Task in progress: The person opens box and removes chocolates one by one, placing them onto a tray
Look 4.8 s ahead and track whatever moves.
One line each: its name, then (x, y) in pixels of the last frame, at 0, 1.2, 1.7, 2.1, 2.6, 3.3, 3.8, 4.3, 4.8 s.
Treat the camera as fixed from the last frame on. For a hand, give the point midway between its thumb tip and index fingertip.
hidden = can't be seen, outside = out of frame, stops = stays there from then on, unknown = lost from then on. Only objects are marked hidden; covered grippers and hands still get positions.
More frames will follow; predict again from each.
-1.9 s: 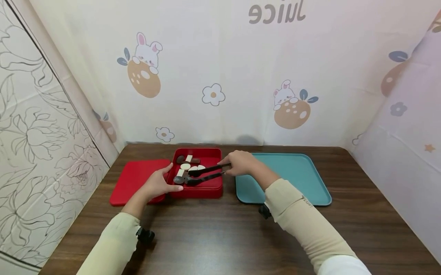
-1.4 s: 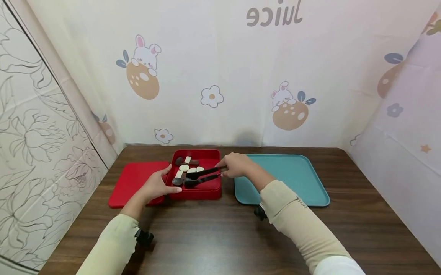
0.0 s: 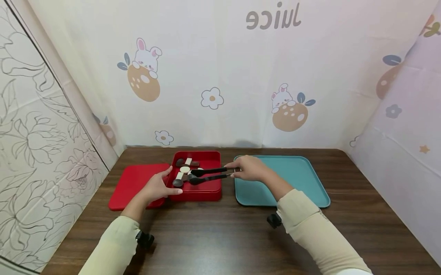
black tongs: (215, 173) (238, 173) (250, 175) (257, 176) (267, 176) (271, 179) (271, 179) (270, 176) (266, 174)
round dark chocolate: (192, 177) (211, 173) (220, 174) (227, 173) (238, 171) (246, 174) stops
right hand: (234, 173) (259, 174) (270, 176) (278, 178) (287, 179) (291, 183) (289, 182) (290, 180) (285, 178)

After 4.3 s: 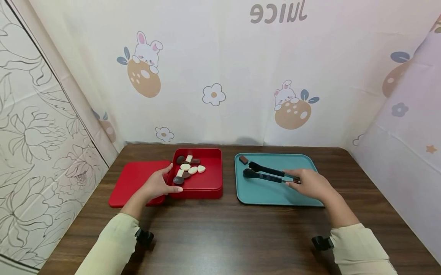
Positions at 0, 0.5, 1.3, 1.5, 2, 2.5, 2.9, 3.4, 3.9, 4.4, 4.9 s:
black tongs: (272, 175) (268, 173) (253, 170) (247, 169) (234, 169) (219, 168) (208, 170) (200, 172) stops
right hand: (292, 179) (287, 177) (272, 172) (266, 171) (252, 169) (237, 167) (225, 168) (218, 168) (215, 170) stops

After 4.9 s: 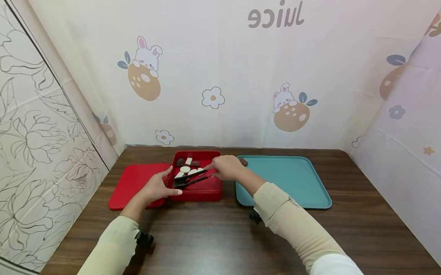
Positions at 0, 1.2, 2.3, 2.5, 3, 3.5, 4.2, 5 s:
black tongs: (198, 176) (210, 172) (231, 170) (237, 170) (249, 171) (260, 174) (274, 185) (276, 194)
oval dark chocolate: (178, 183) (187, 178) (206, 172) (211, 171) (222, 171) (233, 173) (246, 184) (248, 194)
right hand: (215, 174) (229, 171) (252, 171) (257, 171) (270, 172) (282, 176) (296, 188) (297, 196)

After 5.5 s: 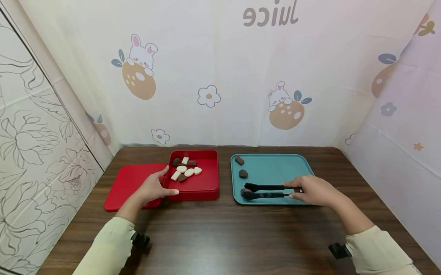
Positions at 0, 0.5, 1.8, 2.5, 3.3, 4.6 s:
black tongs: (274, 191) (273, 185) (239, 165) (225, 163) (216, 164) (214, 166)
right hand: (293, 192) (293, 187) (258, 166) (242, 162) (232, 161) (231, 163)

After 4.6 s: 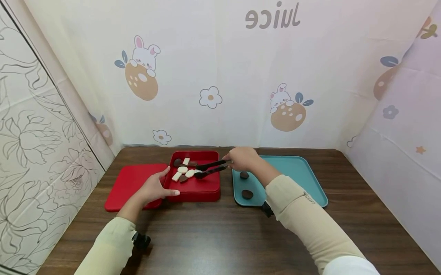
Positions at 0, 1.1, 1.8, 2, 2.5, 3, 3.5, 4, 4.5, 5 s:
black tongs: (216, 167) (226, 166) (238, 168) (243, 168) (256, 168) (268, 168) (276, 167) (279, 169) stops
heart-shaped white chocolate: (198, 171) (203, 166) (211, 164) (215, 163) (229, 160) (241, 156) (253, 154) (259, 156) (260, 160) (260, 161)
right hand: (232, 165) (245, 166) (258, 169) (263, 171) (276, 172) (287, 174) (296, 174) (298, 176) (295, 178) (294, 177)

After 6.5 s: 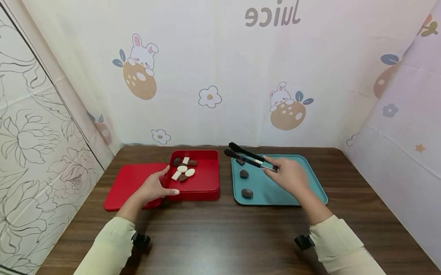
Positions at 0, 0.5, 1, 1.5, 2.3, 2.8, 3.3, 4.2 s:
black tongs: (252, 159) (239, 162) (226, 162) (218, 161) (209, 165) (209, 167) (213, 166) (219, 167)
right hand: (271, 164) (257, 164) (245, 162) (234, 160) (226, 162) (225, 164) (230, 164) (237, 165)

